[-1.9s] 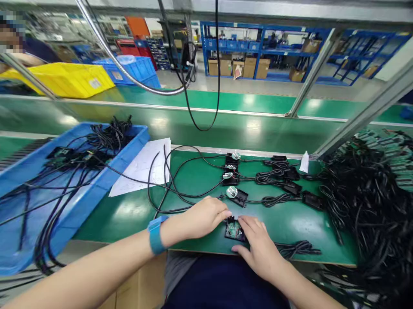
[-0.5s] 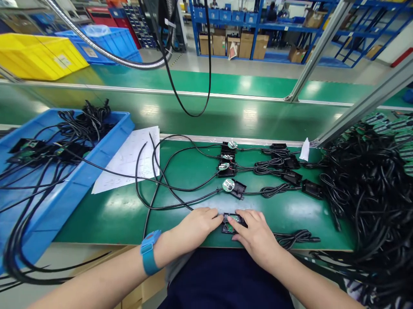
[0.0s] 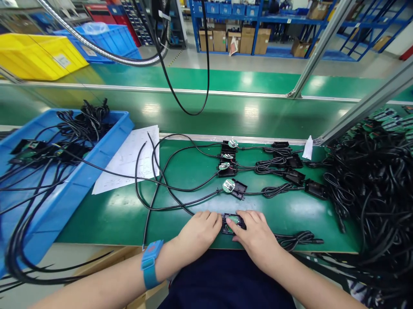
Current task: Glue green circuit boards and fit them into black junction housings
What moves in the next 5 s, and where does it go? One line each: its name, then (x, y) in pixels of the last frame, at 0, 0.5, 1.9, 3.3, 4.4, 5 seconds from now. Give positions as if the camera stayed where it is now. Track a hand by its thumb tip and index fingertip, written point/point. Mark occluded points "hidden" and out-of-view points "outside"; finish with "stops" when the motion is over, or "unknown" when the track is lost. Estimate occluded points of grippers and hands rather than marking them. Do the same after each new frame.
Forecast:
black junction housing with green circuit board and cables: (235, 188) (235, 188) (237, 187) (236, 190) (235, 199) (235, 200)
left hand: (214, 223)/(221, 218) (218, 223)/(224, 219) (225, 184)/(228, 187) (238, 181)/(238, 182) (233, 195)/(233, 191) (234, 195)/(232, 192)
right hand: (234, 234)/(227, 220) (236, 232)/(229, 217) (251, 197)/(252, 208) (244, 205)/(239, 208) (247, 202)/(248, 215) (248, 203)/(248, 209)

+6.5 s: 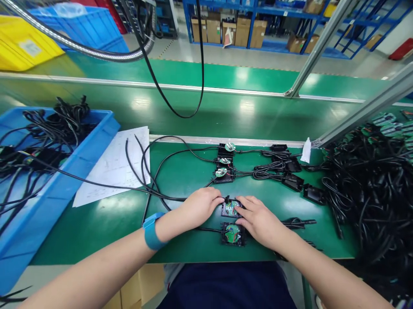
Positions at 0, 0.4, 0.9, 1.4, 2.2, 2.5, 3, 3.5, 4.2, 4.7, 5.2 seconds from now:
black junction housing with green circuit board and cables: (223, 175) (223, 175) (223, 175) (223, 175) (223, 175) (223, 175) (223, 175) (223, 176) (224, 174) (224, 175) (227, 185)
left hand: (223, 199)/(222, 201) (218, 206)/(221, 210) (216, 209)/(215, 219) (212, 210)/(216, 216) (215, 209)/(213, 214) (222, 211)/(215, 217) (220, 202)/(212, 204) (215, 186)/(214, 184) (216, 167)/(215, 168) (220, 168)/(216, 171) (225, 182)/(219, 182)
right hand: (237, 220)/(233, 209) (239, 217)/(231, 205) (240, 217)/(226, 207) (239, 217)/(223, 207) (238, 219)/(225, 208) (239, 217)/(226, 208) (237, 211)/(230, 202) (241, 182)/(240, 184) (239, 181)/(240, 185) (238, 181)/(239, 187) (242, 188)/(242, 192)

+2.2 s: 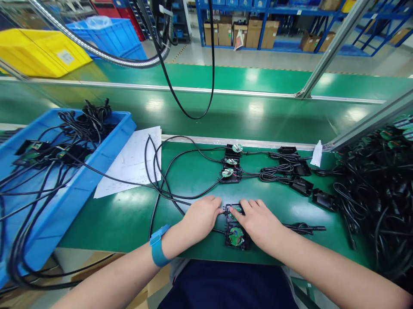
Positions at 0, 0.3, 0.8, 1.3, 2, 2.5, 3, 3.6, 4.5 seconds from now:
black junction housing with green circuit board and cables: (230, 175) (230, 175) (230, 175) (229, 176) (230, 175) (231, 176) (233, 185) stops
left hand: (220, 209)/(219, 213) (228, 211)/(221, 217) (226, 202)/(217, 203) (221, 185)/(221, 183) (223, 167)/(222, 168) (226, 168)/(223, 171) (231, 182)/(225, 182) stops
right hand: (243, 220)/(230, 208) (244, 218)/(231, 208) (242, 212)/(236, 203) (247, 183)/(247, 185) (246, 182)/(246, 186) (244, 182)/(245, 188) (248, 189)/(248, 193) (246, 187)/(245, 190) (239, 196)/(234, 186)

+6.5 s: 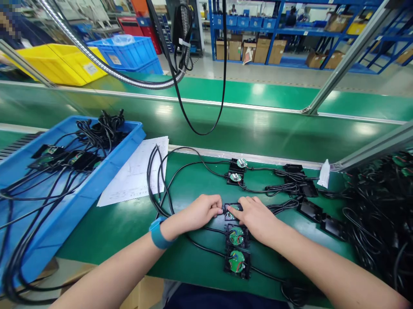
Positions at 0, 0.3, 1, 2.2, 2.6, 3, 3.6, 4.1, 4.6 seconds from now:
black junction housing with green circuit board and cables: (236, 179) (236, 179) (236, 179) (234, 188) (235, 189) (234, 191) (243, 193) (241, 191) (235, 192)
left hand: (221, 209)/(219, 213) (220, 209)/(218, 217) (220, 213)/(216, 214) (226, 187)/(226, 179) (232, 183)/(229, 183) (236, 187)/(230, 183) (235, 188)/(230, 183) (229, 191)/(226, 183) (143, 219)/(126, 216)
right hand: (239, 216)/(227, 207) (239, 217)/(228, 208) (238, 220)/(228, 210) (252, 188)/(249, 191) (252, 194)/(252, 202) (250, 195)/(252, 203) (251, 197)/(252, 199) unknown

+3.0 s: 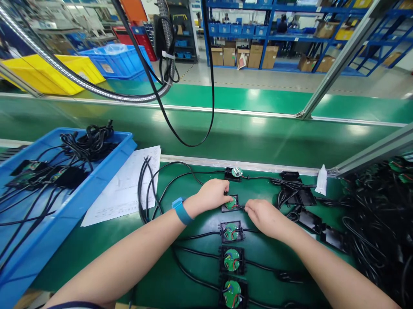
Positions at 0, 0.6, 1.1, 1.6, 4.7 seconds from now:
black junction housing with green circuit board and cables: (230, 203) (239, 204) (237, 203) (231, 203) (231, 203)
left hand: (231, 199)/(225, 195) (230, 201)/(226, 195) (224, 206)/(220, 197) (131, 240)/(112, 237) (175, 269)/(184, 253)

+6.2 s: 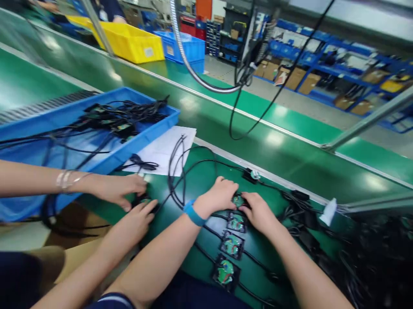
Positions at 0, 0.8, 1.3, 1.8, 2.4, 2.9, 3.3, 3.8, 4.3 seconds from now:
black junction housing with green circuit board and cables: (239, 201) (243, 205) (247, 208) (245, 206) stops
right hand: (242, 207)/(239, 197) (245, 214)/(245, 197) (248, 213)/(249, 201) (257, 214)/(255, 215) (256, 212)/(253, 213) (256, 212)/(253, 215) (253, 207)/(255, 218) (253, 208)/(252, 216) (246, 204)/(248, 201)

